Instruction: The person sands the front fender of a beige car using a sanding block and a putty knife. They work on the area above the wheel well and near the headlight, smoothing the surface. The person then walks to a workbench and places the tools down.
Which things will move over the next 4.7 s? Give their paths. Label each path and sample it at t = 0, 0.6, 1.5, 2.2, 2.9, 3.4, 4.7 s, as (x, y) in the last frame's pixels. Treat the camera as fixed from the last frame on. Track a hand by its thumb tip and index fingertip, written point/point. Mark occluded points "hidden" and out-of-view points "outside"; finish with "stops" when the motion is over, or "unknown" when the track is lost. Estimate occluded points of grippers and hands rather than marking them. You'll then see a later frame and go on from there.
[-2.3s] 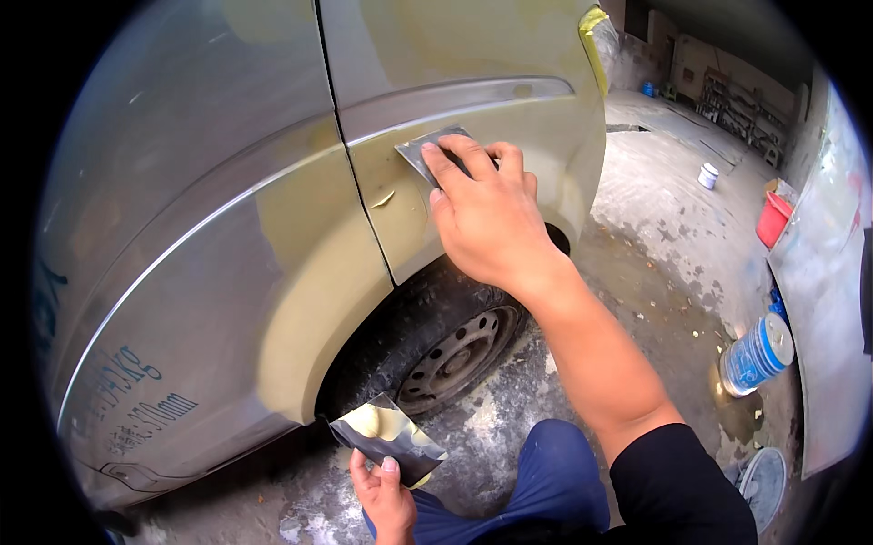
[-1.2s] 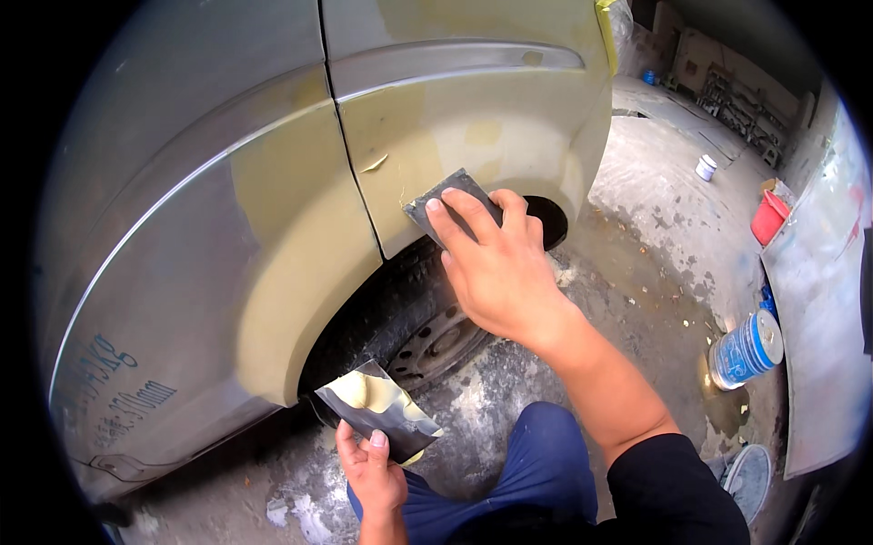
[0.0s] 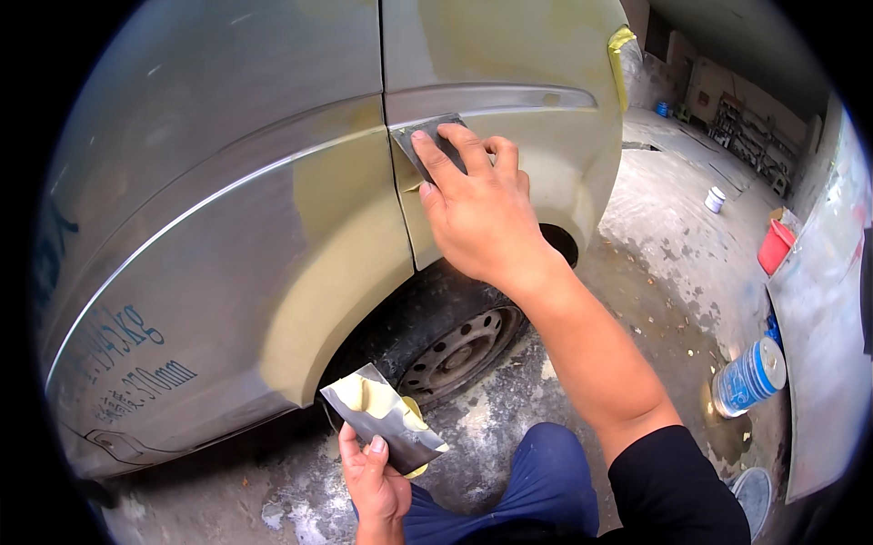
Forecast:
small dark gray putty spreader: (434, 150) (451, 207) (477, 357) (426, 136) (478, 323) (491, 340) (494, 151)
metal putty knife loaded with yellow filler: (383, 418) (393, 409) (393, 399) (399, 410) (383, 371) (401, 367) (434, 423)
left hand: (380, 439)/(360, 408) (388, 427)/(369, 398) (388, 419)/(366, 384) (394, 428)/(376, 399) (384, 402)/(355, 373) (405, 404)/(375, 370) (431, 444)/(410, 415)
right hand: (435, 192)/(425, 142) (456, 252)/(439, 204) (499, 395)/(475, 365) (452, 164)/(437, 138) (492, 365)/(475, 326) (502, 389)/(484, 357) (490, 185)/(487, 146)

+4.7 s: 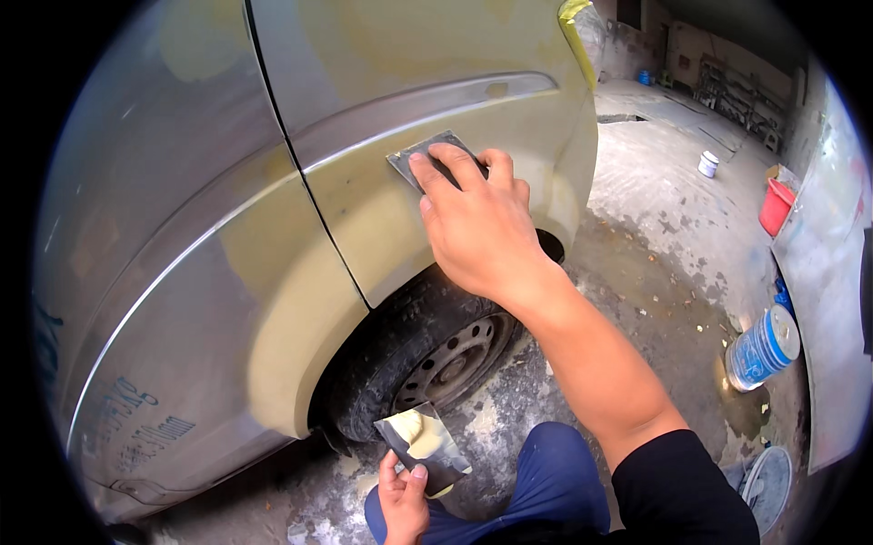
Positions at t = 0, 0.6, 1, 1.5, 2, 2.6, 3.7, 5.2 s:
small dark gray putty spreader: (434, 163) (426, 150) (418, 150) (429, 189) (452, 232) (462, 439) (417, 209) (553, 245)
metal putty knife loaded with yellow filler: (423, 447) (428, 444) (425, 442) (426, 436) (412, 430) (403, 418) (405, 447) (428, 397)
left hand: (421, 469)/(399, 440) (427, 464)/(406, 436) (425, 463)/(405, 434) (423, 455)/(403, 428) (412, 453)/(388, 423) (409, 446)/(382, 410) (402, 469)/(383, 439) (436, 431)/(404, 399)
right hand: (435, 203)/(426, 159) (426, 196)/(418, 152) (422, 199)/(412, 154) (434, 232)/(421, 193) (456, 275)/(443, 234) (488, 462)/(464, 434) (421, 251)/(410, 203) (550, 284)/(544, 241)

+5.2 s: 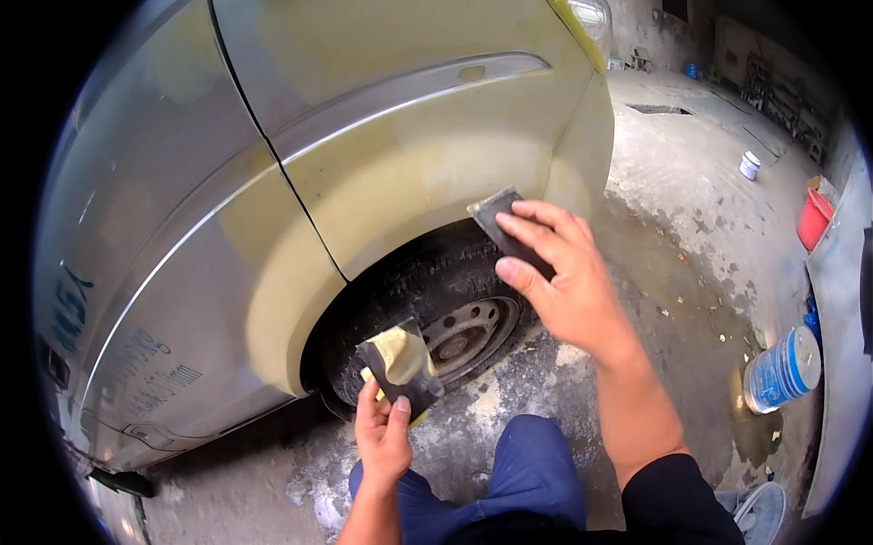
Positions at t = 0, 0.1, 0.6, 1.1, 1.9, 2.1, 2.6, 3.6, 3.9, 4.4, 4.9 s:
small dark gray putty spreader: (510, 230) (511, 182) (436, 120) (427, 122) (440, 172) (449, 185) (465, 241) (426, 122) (428, 172) (454, 239) (454, 189)
metal putty knife loaded with yellow filler: (400, 369) (429, 383) (458, 396) (455, 391) (436, 374) (427, 370) (403, 354) (409, 384) (404, 381) (403, 383) (398, 387)
left hand: (403, 403)/(378, 368) (424, 409)/(406, 375) (451, 415)/(443, 387) (449, 411)/(440, 379) (431, 397)/(418, 363) (422, 396)/(408, 359) (399, 381)/(381, 342) (405, 407)/(389, 371) (400, 403)/(385, 369) stops
right hand: (504, 271)/(502, 226) (505, 212)/(503, 173) (437, 157)/(430, 120) (431, 165)/(423, 127) (444, 209)/(436, 173) (452, 223)/(444, 187) (460, 283)/(454, 246) (425, 158)/(424, 119) (427, 214)/(421, 171) (452, 269)/(448, 228) (451, 223)/(451, 183)

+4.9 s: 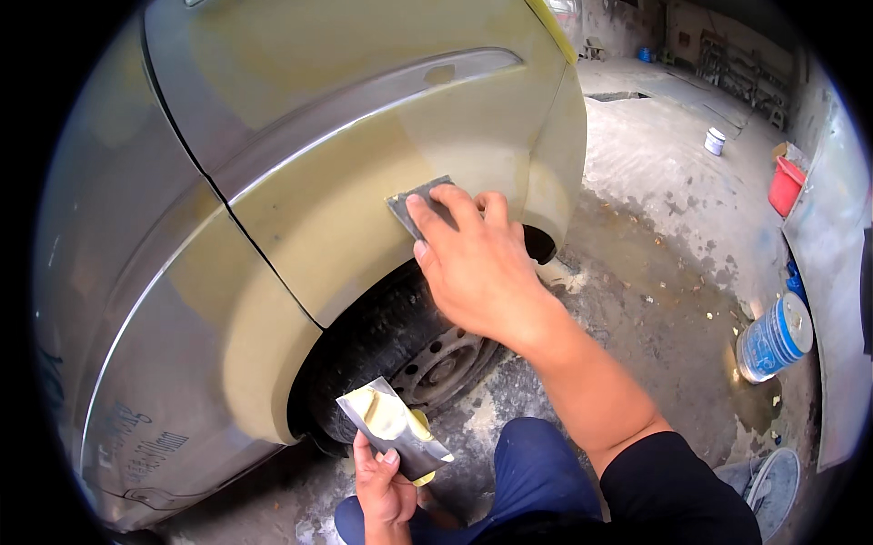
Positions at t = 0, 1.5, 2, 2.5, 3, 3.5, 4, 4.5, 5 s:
small dark gray putty spreader: (427, 210) (497, 326) (445, 117) (446, 118) (437, 118) (449, 171) (472, 225) (486, 383) (477, 106)
metal putty knife loaded with yellow filler: (394, 429) (375, 392) (445, 426) (445, 427) (449, 424) (453, 412) (432, 392) (424, 377) (418, 406)
left hand: (395, 452)/(371, 416) (397, 427)/(353, 395) (444, 448)/(423, 418) (444, 446)/(426, 416) (445, 443)/(427, 414) (448, 433)/(433, 403) (431, 415)/(410, 382) (428, 406)/(402, 367) (417, 431)/(395, 395)
right hand: (428, 249)/(423, 203) (515, 364)/(495, 333) (452, 158)/(441, 116) (448, 163)/(437, 122) (444, 162)/(433, 118) (462, 209)/(447, 173) (477, 266)/(465, 226) (503, 426)/(480, 398) (479, 141)/(475, 103)

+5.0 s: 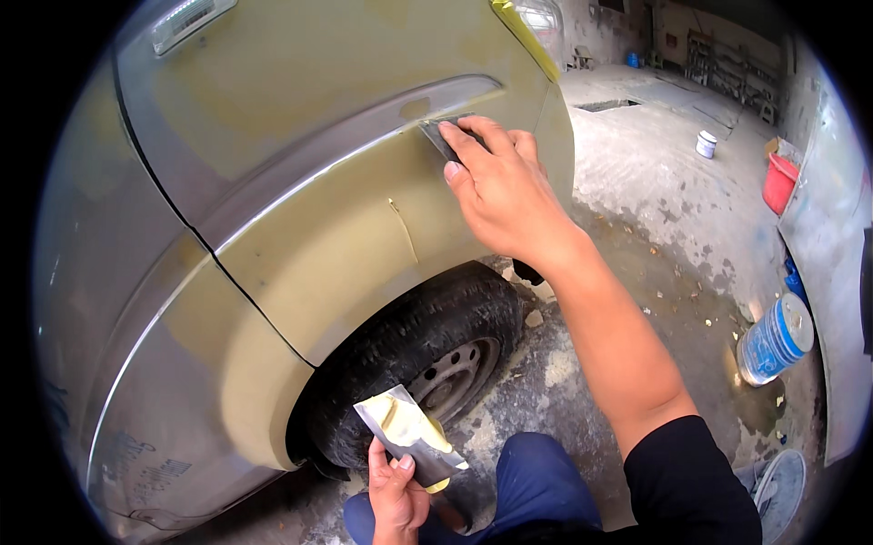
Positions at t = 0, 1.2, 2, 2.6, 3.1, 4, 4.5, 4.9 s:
small dark gray putty spreader: (453, 140) (466, 189) (422, 283) (404, 213) (450, 249) (484, 184) (499, 284) (452, 374)
metal putty knife loaded with yellow filler: (411, 435) (413, 440) (394, 461) (385, 465) (383, 463) (403, 453) (393, 410) (410, 396)
left hand: (410, 459)/(389, 424) (413, 464)/(392, 430) (392, 484)/(375, 450) (386, 488)/(364, 454) (385, 484)/(364, 451) (403, 476)/(381, 440) (397, 442)/(364, 407) (419, 433)/(384, 393)
right hand: (456, 177)/(451, 137) (463, 232)/(460, 187) (423, 325)/(414, 281) (409, 250)/(404, 209) (451, 292)/(442, 246) (482, 218)/(477, 182) (501, 323)/(491, 283) (471, 418)/(453, 389)

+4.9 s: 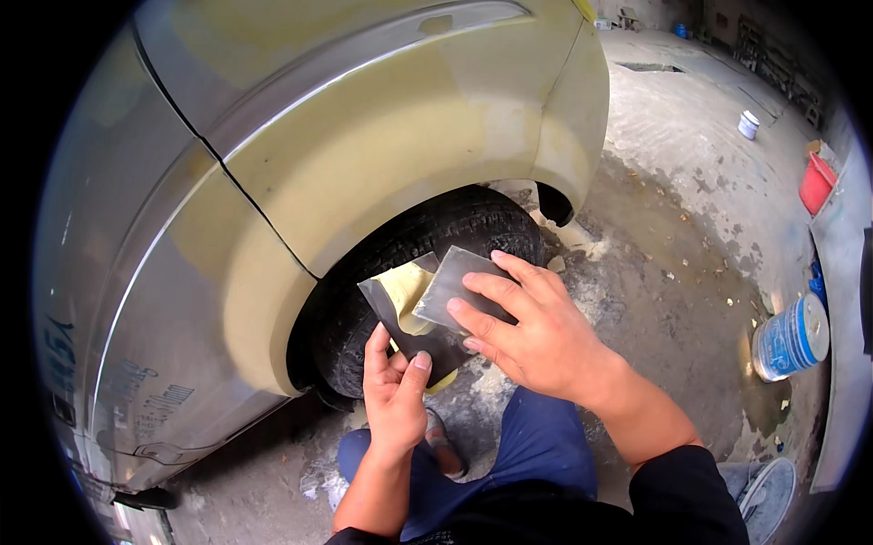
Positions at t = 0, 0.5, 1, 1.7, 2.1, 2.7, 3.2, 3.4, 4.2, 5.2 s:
small dark gray putty spreader: (461, 293) (538, 151) (475, 54) (483, 59) (486, 63) (473, 53) (485, 108) (493, 123) (499, 216) (470, 59)
metal putty knife loaded with yellow filler: (416, 316) (400, 339) (417, 371) (416, 369) (422, 369) (426, 365) (433, 354) (438, 348) (427, 330) (390, 356)
left hand: (420, 357)/(389, 312) (405, 377)/(374, 338) (417, 401)/(392, 361) (416, 398)/(394, 359) (420, 396)/(398, 360) (424, 393)/(402, 357) (430, 382)/(411, 346) (434, 376)/(417, 339) (425, 358)/(404, 317) (391, 382)/(371, 342)
right hand: (476, 344)/(460, 309) (538, 184)/(539, 148) (472, 88)/(469, 55) (481, 96)/(475, 62) (484, 98)/(480, 68) (472, 88)/(467, 54) (489, 141)/(483, 112) (497, 150)/(491, 125) (497, 258)/(496, 218) (459, 93)/(467, 53)

